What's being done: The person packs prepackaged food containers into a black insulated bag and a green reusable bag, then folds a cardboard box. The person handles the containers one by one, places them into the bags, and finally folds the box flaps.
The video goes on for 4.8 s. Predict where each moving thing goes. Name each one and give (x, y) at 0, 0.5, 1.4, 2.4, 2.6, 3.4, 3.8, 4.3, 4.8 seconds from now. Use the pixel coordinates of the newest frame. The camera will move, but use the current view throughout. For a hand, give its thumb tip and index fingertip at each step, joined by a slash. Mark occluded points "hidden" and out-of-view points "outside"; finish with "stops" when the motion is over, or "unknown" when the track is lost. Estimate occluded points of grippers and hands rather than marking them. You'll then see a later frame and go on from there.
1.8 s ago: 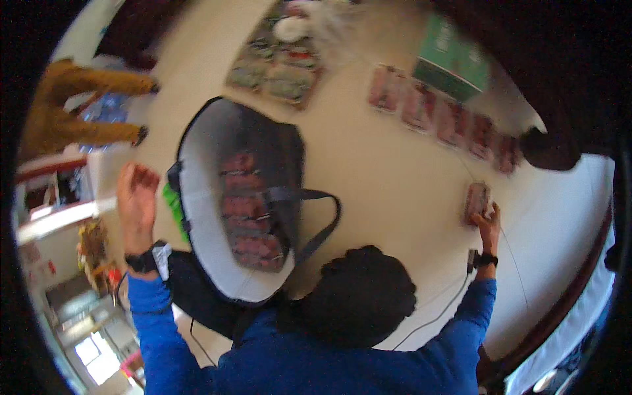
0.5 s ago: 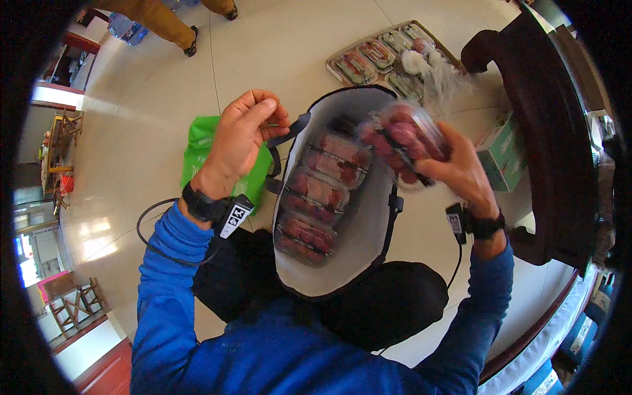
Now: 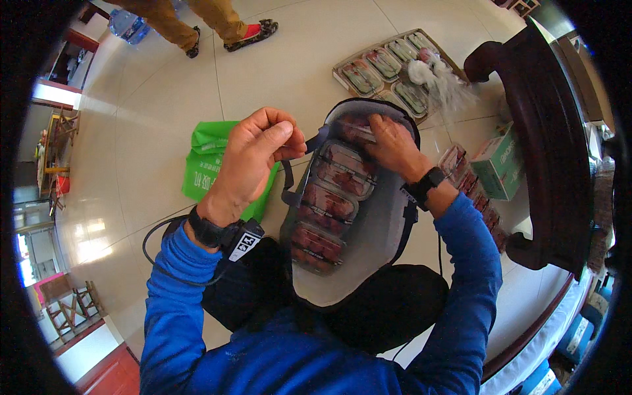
black insulated bag: (351, 202) (350, 203) (337, 191) (347, 201) (346, 204) (347, 205) (340, 197) stops
clear meat container: (453, 161) (453, 161) (448, 160) (404, 216) (402, 221) (376, 210) (315, 246) (326, 255) (326, 255)
left hand: (284, 123)/(293, 126) (278, 124)/(286, 123) (248, 123)/(252, 123) (283, 130)/(292, 130) (288, 133)/(297, 135) (282, 126)/(290, 125) (285, 129)/(291, 128) (266, 121)/(273, 121) (279, 120)/(284, 121)
right hand: (368, 140)/(371, 125) (367, 149)/(365, 131) (448, 167)/(461, 153) (405, 220)/(416, 209) (399, 224)/(410, 211) (401, 219)/(391, 174) (317, 249)/(307, 227) (461, 184)/(471, 175) (448, 194)/(463, 182)

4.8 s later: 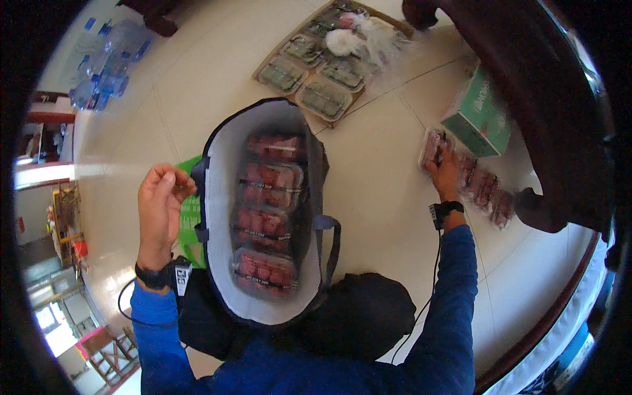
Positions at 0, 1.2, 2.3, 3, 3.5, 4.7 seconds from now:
clear meat container: (434, 150) (378, 181) (250, 224) (257, 232) (264, 228) (265, 232)
clear meat container: (464, 172) (464, 172) (464, 172) (464, 172) (464, 172) (435, 173)
left hand: (168, 173)/(175, 170) (196, 202)/(201, 195) (263, 292)/(260, 276) (236, 193)/(234, 188) (247, 185)/(260, 194) (153, 268)/(150, 254)
right hand: (428, 165)/(443, 147) (389, 180)/(398, 172) (266, 222)/(260, 195) (285, 212)/(288, 184) (290, 207)/(291, 206) (435, 184)/(449, 171)

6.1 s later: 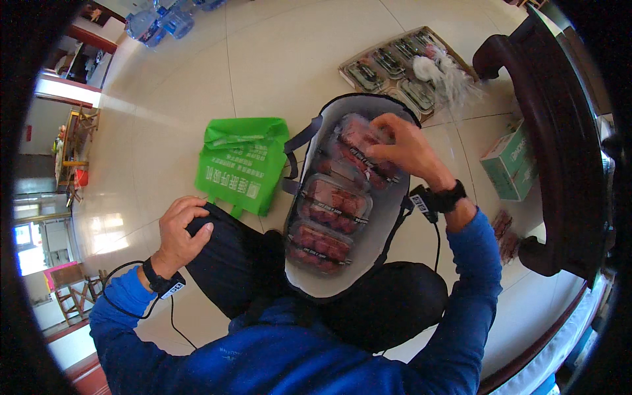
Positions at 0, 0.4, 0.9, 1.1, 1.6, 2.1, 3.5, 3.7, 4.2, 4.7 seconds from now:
clear meat container: (365, 150) (353, 157) stops
clear meat container: (502, 225) (502, 225) (498, 225) (499, 226) (473, 218) (449, 207) (339, 218) (337, 219) (329, 241) (320, 244)
left hand: (207, 226)/(202, 215) (196, 220)/(192, 211) (191, 219)/(190, 212) (190, 223)/(189, 216) (203, 226)/(201, 216) (208, 225)/(205, 215) (209, 223)/(205, 215) unknown
right hand: (374, 148)/(379, 125) (387, 144)/(389, 123) (495, 227)/(508, 223) (493, 227)/(507, 220) (476, 224)/(492, 220) (451, 209)/(462, 207) (348, 219)/(348, 191) (351, 216)/(354, 185) (354, 228)/(357, 193) (333, 235)/(326, 210)

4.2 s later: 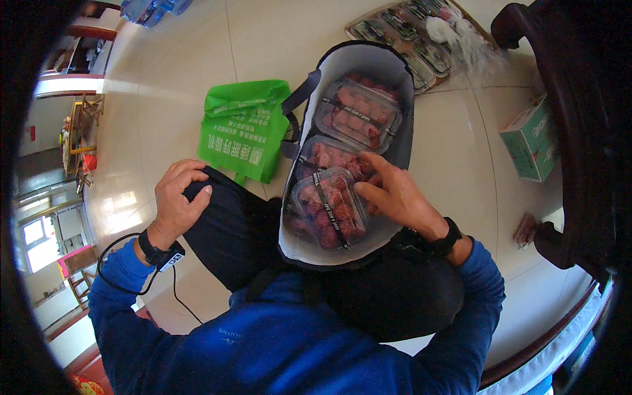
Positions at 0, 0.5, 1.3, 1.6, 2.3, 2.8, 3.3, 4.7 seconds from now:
black insulated bag: (346, 156) (346, 156) (346, 156) (346, 156) (346, 156) (346, 156) (346, 156) (340, 169)
clear meat container: (525, 230) (525, 230) (525, 230) (524, 228) (496, 219) (467, 192) (439, 133) (330, 172)
left hand: (205, 188)/(200, 180) (205, 187)/(201, 179) (189, 179)/(189, 171) (181, 179)/(182, 173) (190, 185)/(189, 176) (199, 187)/(196, 178) (204, 184)/(202, 172) (270, 166)/(278, 153)
right hand: (358, 193)/(363, 156) (333, 201)/(327, 173) (505, 201)/(515, 198) (514, 232)/(523, 231) (491, 228)/(509, 224) (470, 197)/(477, 197) (460, 155)/(462, 121) (458, 175)/(444, 167)

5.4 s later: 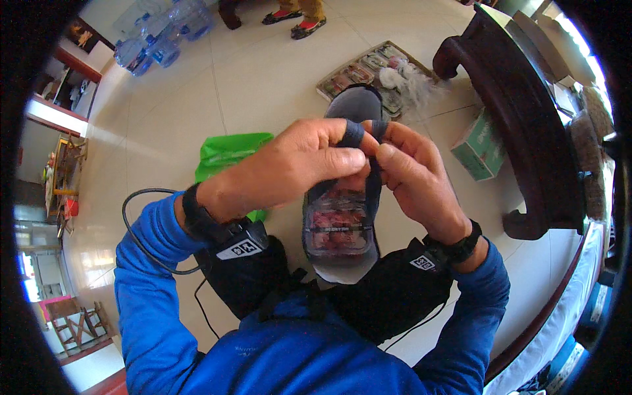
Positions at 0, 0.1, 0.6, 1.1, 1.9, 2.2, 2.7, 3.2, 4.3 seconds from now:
black insulated bag: (343, 193) (354, 190) (377, 193) (441, 192) (501, 221) (497, 222) (504, 204) stops
green reusable bag: (233, 163) (233, 163) (233, 163) (233, 163) (233, 163) (233, 163) (233, 163) (231, 174) (244, 99)
clear meat container: (339, 227) (350, 226) (370, 228) (447, 233) hidden hidden hidden hidden hidden
clear meat container: (343, 190) (356, 190) (411, 191) (450, 192) hidden hidden hidden hidden hidden
left hand: (360, 160)/(376, 158) (373, 169)/(387, 147) (409, 174)/(411, 135) (267, 100)/(268, 85) (242, 89)/(239, 88) (232, 135)/(232, 136) (255, 154)/(250, 132) (248, 160)/(249, 154) (202, 108)/(207, 96)
right hand: (379, 141)/(360, 130) (382, 146)/(367, 133) (407, 153)/(400, 151) (509, 154)/(509, 173) (575, 209)/(571, 202) (573, 216)/(571, 212) (566, 232)/(572, 224) (574, 158)/(580, 149) (394, 89)/(403, 78)

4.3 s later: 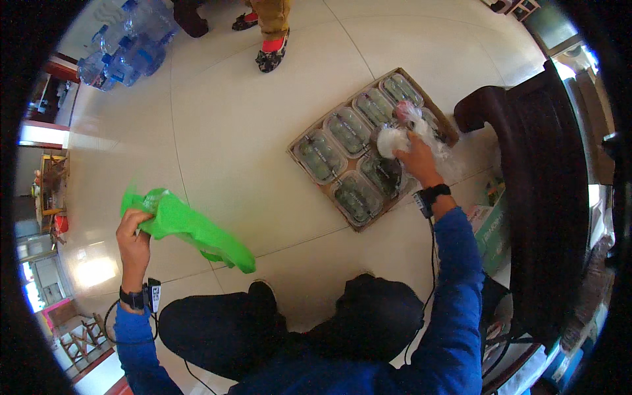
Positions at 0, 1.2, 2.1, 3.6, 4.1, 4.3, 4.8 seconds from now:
green reusable bag: (188, 227) (250, 227) (286, 240) (288, 250) (286, 250) (288, 251) (283, 248)
bunch of clear plastic bags of food: (410, 133) (442, 153) (544, 349) (510, 324) (511, 312) (510, 314) (514, 323)
left hand: (146, 229)/(147, 216) (194, 217)/(203, 205) (214, 203)/(223, 200) (230, 218)/(233, 211) (225, 216)/(234, 211) (228, 218)/(237, 213) (235, 223)/(243, 213)
right hand: (396, 152)/(410, 133) (454, 161)/(446, 147) (545, 362)/(554, 347) (504, 343)/(506, 340) (503, 319)/(510, 309) (491, 325)/(504, 311) (504, 333)/(523, 323)

